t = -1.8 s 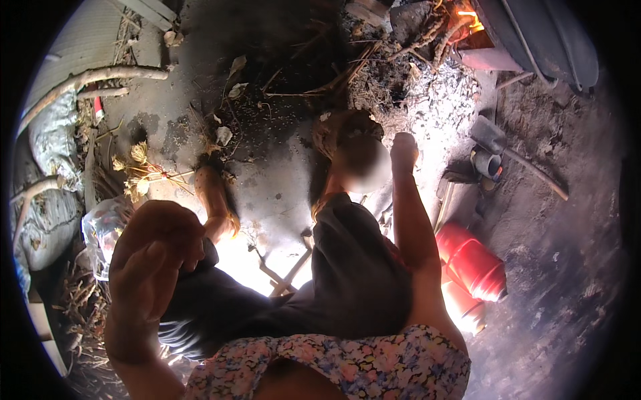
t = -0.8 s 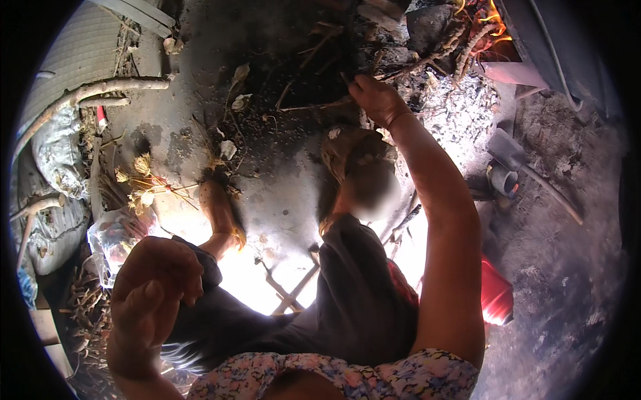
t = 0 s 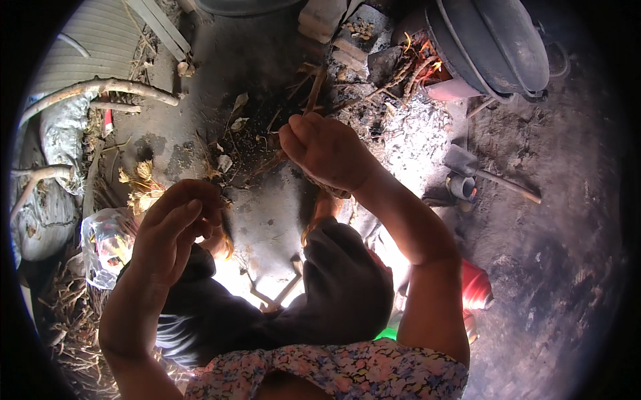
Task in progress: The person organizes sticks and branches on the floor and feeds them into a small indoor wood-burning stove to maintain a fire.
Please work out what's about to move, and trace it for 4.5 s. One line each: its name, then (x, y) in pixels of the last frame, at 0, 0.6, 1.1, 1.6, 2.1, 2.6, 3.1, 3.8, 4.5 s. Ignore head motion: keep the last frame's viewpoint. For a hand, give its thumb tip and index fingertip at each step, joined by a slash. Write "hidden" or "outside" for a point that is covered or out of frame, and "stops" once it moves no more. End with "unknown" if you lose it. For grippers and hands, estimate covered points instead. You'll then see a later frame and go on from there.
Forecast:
bunch of short brown sticks: (304, 122) (380, 84) (420, 69) (413, 76) stops
bunch of thin twigs: hidden (295, 125) (295, 125) (295, 125) (295, 125) (281, 122) (267, 80) (199, 177) (218, 146)
left hand: (195, 204)/(212, 192) (194, 196)/(210, 189) (200, 196)/(216, 189) (202, 197)/(223, 195) (203, 212)/(222, 199) (182, 186)/(203, 191) (182, 199)/(201, 189) (186, 164)/(189, 159) (194, 155)/(199, 150)
right hand: (298, 145)/(291, 132) (376, 105)/(369, 94) (414, 87)/(413, 80) (397, 118)/(402, 105) (329, 119)/(330, 114) (283, 117)/(279, 114) (283, 88)/(280, 82) (229, 179)/(238, 159) (264, 182)/(263, 175)

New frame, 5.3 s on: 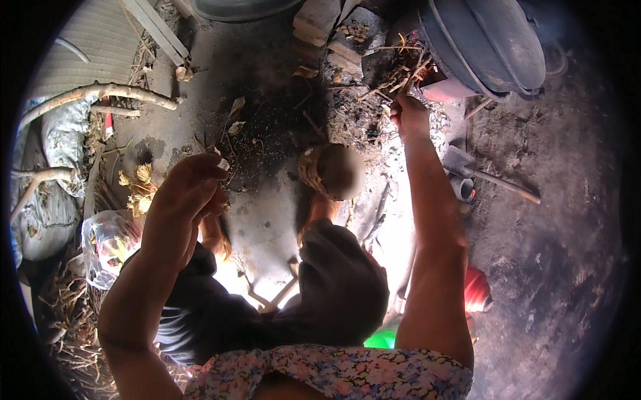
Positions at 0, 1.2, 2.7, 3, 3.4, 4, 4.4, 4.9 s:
long knobby stick: hidden hidden (365, 135) (365, 135) (374, 150) (397, 133) (407, 81) (402, 74)
left hand: (211, 183)/(215, 161) (193, 185)/(206, 172) (191, 174)/(203, 171) (195, 174)/(206, 171) (199, 181)/(210, 176) (190, 195)/(204, 183) (187, 189)/(201, 182) (179, 179)/(191, 179)
right hand: (399, 93)/(396, 100) (384, 121)/(382, 123) (378, 156)/(384, 157) (359, 197)/(369, 197) (367, 202)/(371, 202) (372, 206)/(375, 203) (416, 92)/(416, 96) (353, 133)/(355, 131)

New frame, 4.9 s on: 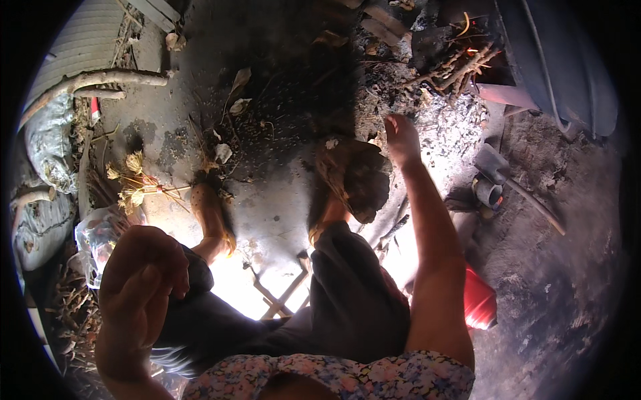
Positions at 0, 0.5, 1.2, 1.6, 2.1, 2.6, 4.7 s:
thin dark bent twigs: (335, 78) (350, 68) (326, 95) (391, 76) (425, 62) stops
left hand: (150, 268)/(169, 243) (146, 231)/(169, 217) (151, 288)/(172, 258) (155, 281)/(173, 253) (166, 273)/(183, 246) (190, 264)/(204, 237) unknown
right hand: (387, 121)/(389, 118) (363, 74)/(360, 65) (351, 113)/(349, 105) (453, 76)/(447, 60) (446, 128)/(448, 126) (450, 86)/(443, 98) (381, 236)/(378, 237)

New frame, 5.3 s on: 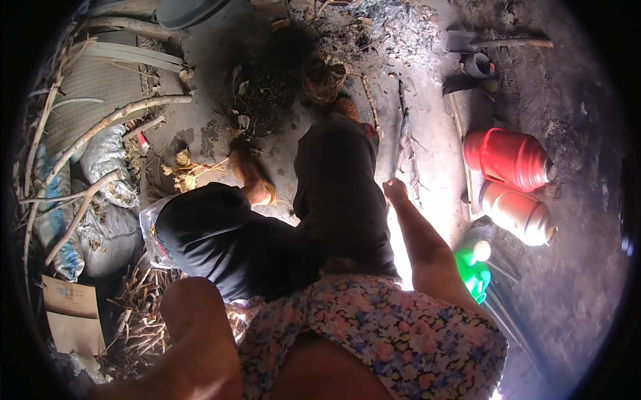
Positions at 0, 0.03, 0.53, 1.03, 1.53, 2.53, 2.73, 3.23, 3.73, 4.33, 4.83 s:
slender brown stick: (370, 103) (370, 103) (370, 103) (367, 109) (339, 12) outside outside hidden hidden hidden hidden
right hand: (383, 183)/(386, 186) (383, 182)/(386, 184) (368, 157)/(374, 147) (376, 150)/(379, 146) (388, 69)/(385, 71) (371, 62)/(371, 60) (365, 59)/(367, 52) (344, 3)/outside outside (349, 21)/(351, 7) (291, 30)/(289, 25)

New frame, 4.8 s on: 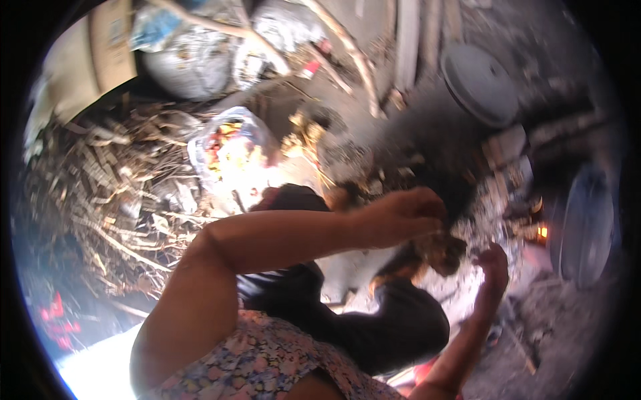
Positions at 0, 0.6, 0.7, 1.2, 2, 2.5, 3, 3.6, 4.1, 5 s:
left hand: (436, 227)/(443, 215) (383, 195)/(392, 183) (320, 192)/(328, 177) (189, 186)/(191, 180) (115, 191)/(111, 205) (106, 197)/(112, 194) (88, 217)/(93, 213) (81, 225)/(72, 228) unknown

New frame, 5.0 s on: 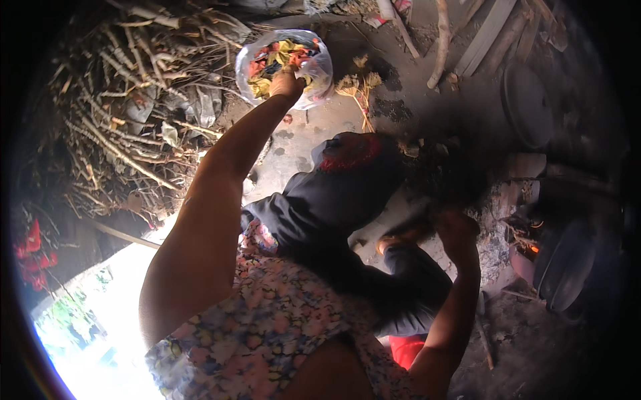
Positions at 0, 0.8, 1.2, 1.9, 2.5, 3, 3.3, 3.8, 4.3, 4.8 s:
bunch of dried flower stalks: (359, 88) (341, 85) (350, 62) (482, 128) (452, 121) (462, 150) (485, 163) (465, 161) (439, 161) (463, 145)
clear plastic bag of scraps: (284, 69) (284, 69) (284, 69) (284, 69) (284, 69) (284, 69) (284, 69) (284, 64) (286, 66) outside
left hand: (299, 79)/(294, 68) (348, 107)/(350, 96) (349, 86)/(349, 79) (458, 160)/(464, 156) (440, 147)/(446, 138) (394, 179)/(392, 176) (335, 106)/(326, 97) (284, 82)/(280, 78) (267, 85)/(266, 90) outside
right hand: (440, 222)/(442, 217) (438, 221)/(445, 207) (439, 221)/(447, 208) (448, 173)/(447, 161) (445, 181)/(438, 174) (453, 194)/(451, 186) (479, 224)/(474, 219) (471, 212)/(463, 218) (444, 207)/(438, 222) (474, 203)/(470, 192)

